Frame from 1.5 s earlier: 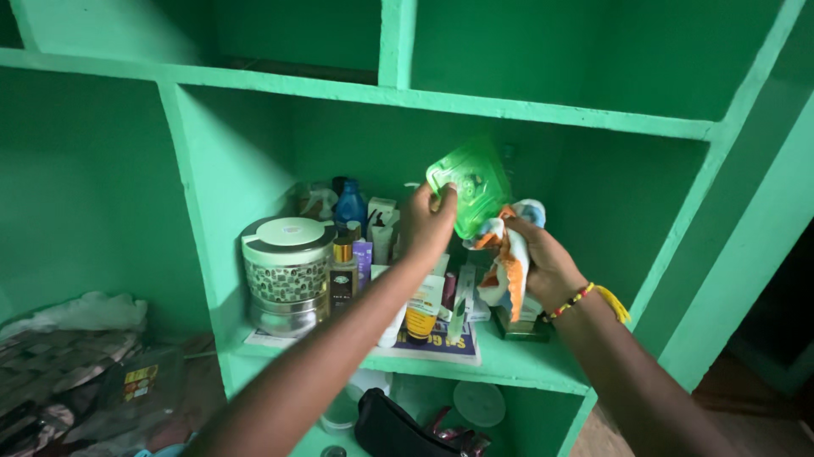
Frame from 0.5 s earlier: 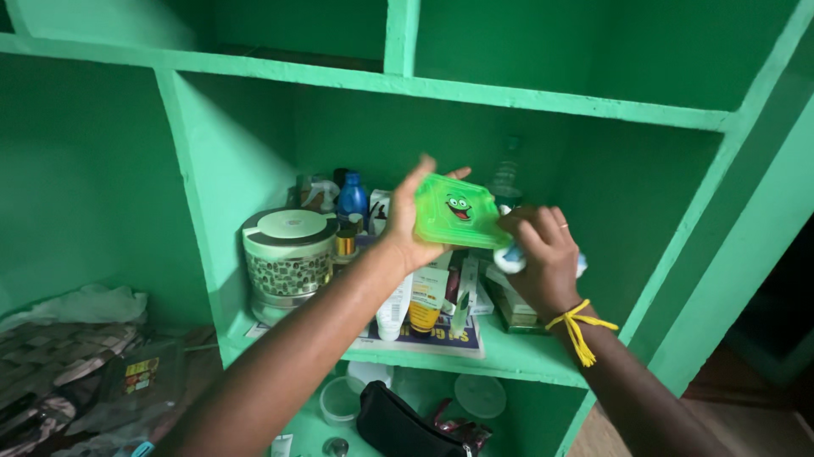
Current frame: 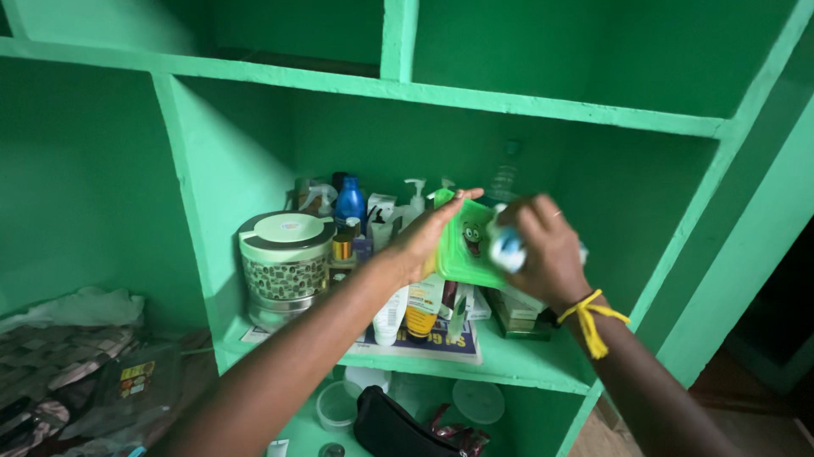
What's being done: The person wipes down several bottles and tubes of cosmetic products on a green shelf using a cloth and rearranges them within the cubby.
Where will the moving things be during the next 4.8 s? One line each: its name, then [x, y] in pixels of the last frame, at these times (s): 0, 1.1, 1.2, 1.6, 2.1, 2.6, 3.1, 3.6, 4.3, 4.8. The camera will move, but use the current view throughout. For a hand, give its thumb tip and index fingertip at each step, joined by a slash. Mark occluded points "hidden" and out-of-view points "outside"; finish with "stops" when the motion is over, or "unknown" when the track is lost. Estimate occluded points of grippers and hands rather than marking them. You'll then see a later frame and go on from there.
green plastic lid with cartoon face: [468, 239] [461, 227] [466, 227] [462, 232] [477, 234] [508, 229] [525, 215] [497, 214] [489, 219] [498, 210]
white, orange and blue cloth: [509, 248] [533, 247] [517, 242] [529, 266] [516, 272] [528, 276] [521, 276] [526, 266] [518, 260] [528, 252]
left hand: [460, 191]/[486, 191] [432, 181]/[458, 190] [437, 180]/[463, 188] [432, 185]/[453, 192] [443, 172]/[459, 186] [514, 190]/[461, 199] [495, 215]/[487, 197] [490, 218]/[477, 197] [482, 223]/[469, 200] [486, 213]/[479, 197]
right hand: [500, 263]/[497, 230] [518, 244]/[513, 222] [511, 239]/[507, 217] [519, 257]/[515, 239] [521, 256]/[526, 237] [532, 272]/[561, 235] [536, 245]/[562, 227] [538, 243]/[553, 228] [518, 245]/[533, 220] [550, 177]/[528, 180]

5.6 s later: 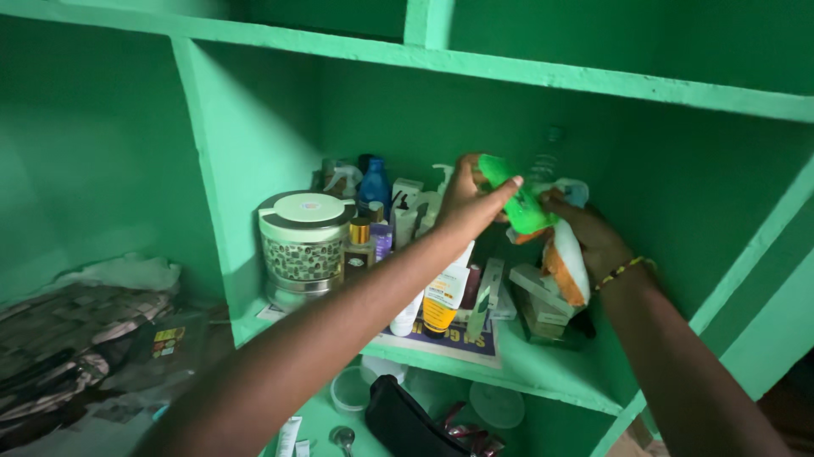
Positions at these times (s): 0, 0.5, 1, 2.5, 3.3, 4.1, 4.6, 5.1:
green plastic lid with cartoon face: [515, 197] [514, 198] [521, 215] [518, 218] [516, 218] [363, 443] hidden hidden
white, orange and blue cloth: [561, 248] [552, 266] [553, 202] [560, 241] [566, 266] [559, 279] [546, 276] [533, 277]
left hand: [519, 183]/[486, 154] [542, 180]/[517, 179] [544, 186]/[538, 185] [510, 180]/[528, 199] [499, 195]/[501, 198] [397, 429]/[387, 404] [433, 444]/[414, 413] [530, 262]/[525, 252]
right hand: [547, 194]/[543, 196] [532, 221]/[529, 220] [551, 178]/[550, 161] [539, 202]/[537, 202] [562, 231]/[560, 226] [559, 241]/[545, 248] [543, 236]/[528, 237] [513, 244]/[511, 236]

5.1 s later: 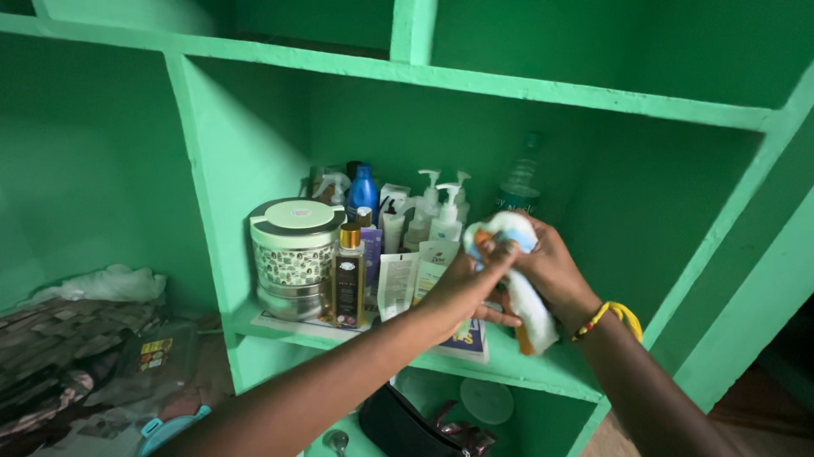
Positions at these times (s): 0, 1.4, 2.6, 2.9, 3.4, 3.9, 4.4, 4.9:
white, orange and blue cloth: [515, 267] [544, 215] [513, 216] [493, 226] [494, 261] [462, 263] [470, 284] [513, 378]
left hand: [512, 252]/[507, 244] [487, 292]/[492, 317] [546, 239]/[478, 175] [491, 227]/[497, 199] [519, 218]/[502, 236] [490, 247]/[491, 231] [497, 260]/[489, 253] [539, 365]/[521, 333]
right hand: [496, 237]/[495, 230] [540, 206]/[549, 178] [525, 205]/[511, 206] [559, 178]/[508, 214] [524, 285]/[528, 252] [497, 265]/[515, 249] [467, 245]/[479, 228] [520, 280]/[539, 250]

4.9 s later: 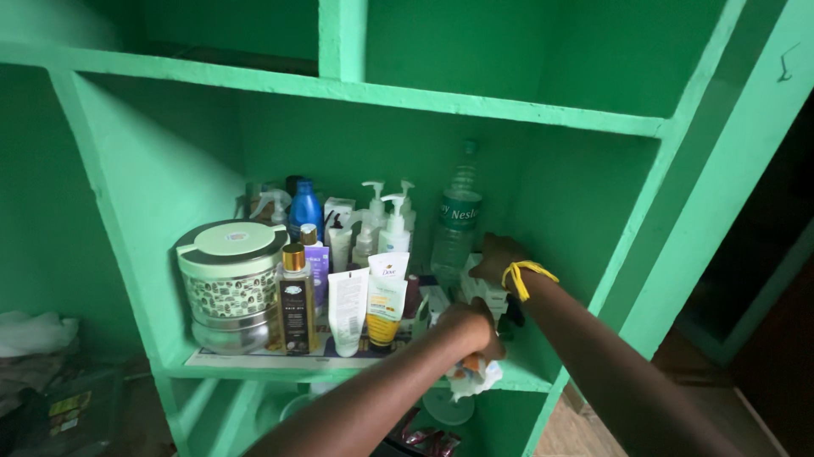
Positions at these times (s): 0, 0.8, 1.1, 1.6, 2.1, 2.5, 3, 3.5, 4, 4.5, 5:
white, orange and blue cloth: [473, 373] [409, 425] [414, 400] [424, 400] [377, 340] [413, 399] [382, 380] [449, 345] [431, 399] [417, 423] [402, 419]
small white tube with blue cap: hidden hidden hidden [428, 305] [430, 307] [421, 297] [441, 263] [458, 281] [459, 280] [421, 287] [415, 287]
left hand: [495, 357]/[477, 329] [439, 393]/[437, 365] [422, 409]/[420, 382] [432, 397]/[428, 368] [384, 336]/[386, 319] [429, 378]/[426, 367] [409, 336]/[387, 328] [467, 296]/[455, 305] [454, 360]/[427, 363] [436, 403]/[420, 391] [410, 422]/[390, 374]
right hand: [472, 277]/[488, 247] [417, 275]/[410, 260] [434, 279]/[415, 268] [423, 296]/[412, 284] [440, 288]/[432, 279] [435, 322]/[435, 309] [473, 269]/[470, 256] [477, 316]/[463, 304] [454, 302]/[458, 297] [424, 305]/[425, 294] [419, 306]/[418, 298]

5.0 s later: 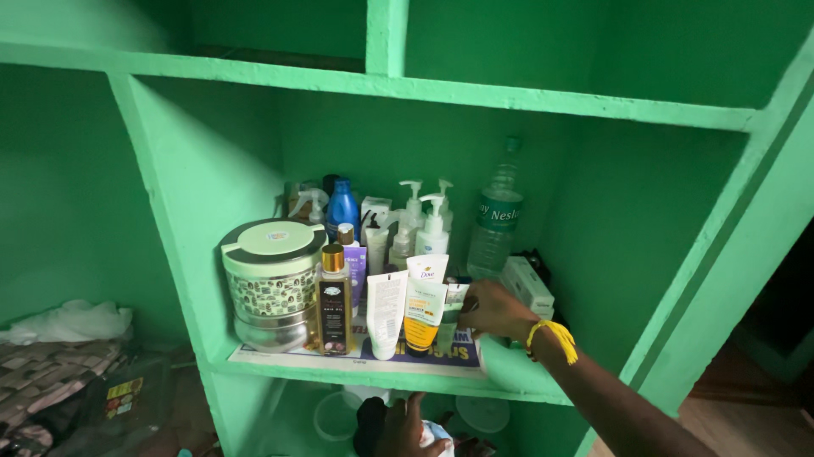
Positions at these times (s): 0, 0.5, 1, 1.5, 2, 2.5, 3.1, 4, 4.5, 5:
small white tube with blue cap: [454, 302] [456, 302] [456, 302] hidden hidden hidden hidden hidden hidden [469, 319]
small pale green tube: [445, 336] [445, 336] [445, 336] [445, 336] [445, 336] [445, 336] [445, 336] [445, 336] [462, 338] [503, 288]
yellow and white tube: [424, 317] [424, 317] [424, 317] [427, 323] [429, 327] [430, 326] [430, 326] [437, 336] stops
left hand: [444, 443]/[423, 390] outside/[424, 416] [414, 372]/[414, 355] [396, 295]/[396, 276] [390, 289]/[397, 273] [381, 288]/[394, 273] [377, 281]/[391, 277] [418, 287]/[429, 270] [417, 287]/[439, 286] [463, 288]/[467, 285]
right hand: [458, 323]/[456, 314] [465, 312]/[461, 299] [475, 283]/[466, 265] [430, 304]/[422, 284] [435, 308]/[425, 286] [436, 309]/[425, 287] [442, 300]/[432, 283] [473, 301]/[460, 291] [474, 310]/[470, 299] [524, 261]/[521, 259]

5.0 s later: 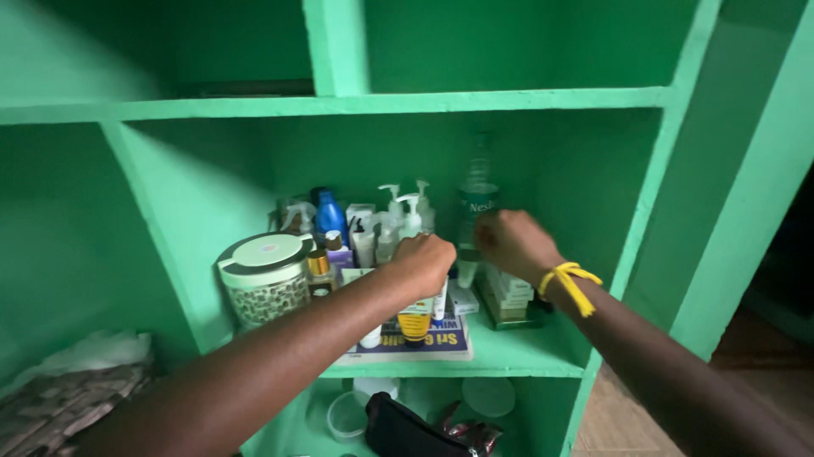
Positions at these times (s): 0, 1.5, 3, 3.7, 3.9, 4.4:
small white tube with blue cap: [440, 301] [444, 309] [437, 319] [450, 325] stops
small pale green tube: [467, 269] hidden [464, 310] [467, 319] stops
left hand: [432, 273]/[436, 270] [436, 285]/[448, 284] [436, 290]/[447, 285] [440, 290]/[446, 290] [443, 293]/[451, 293] [442, 294]/[457, 294]
right hand: [485, 243]/[483, 241] [467, 253]/[462, 248] [476, 281]/[477, 278] [482, 287]/[481, 286] stops

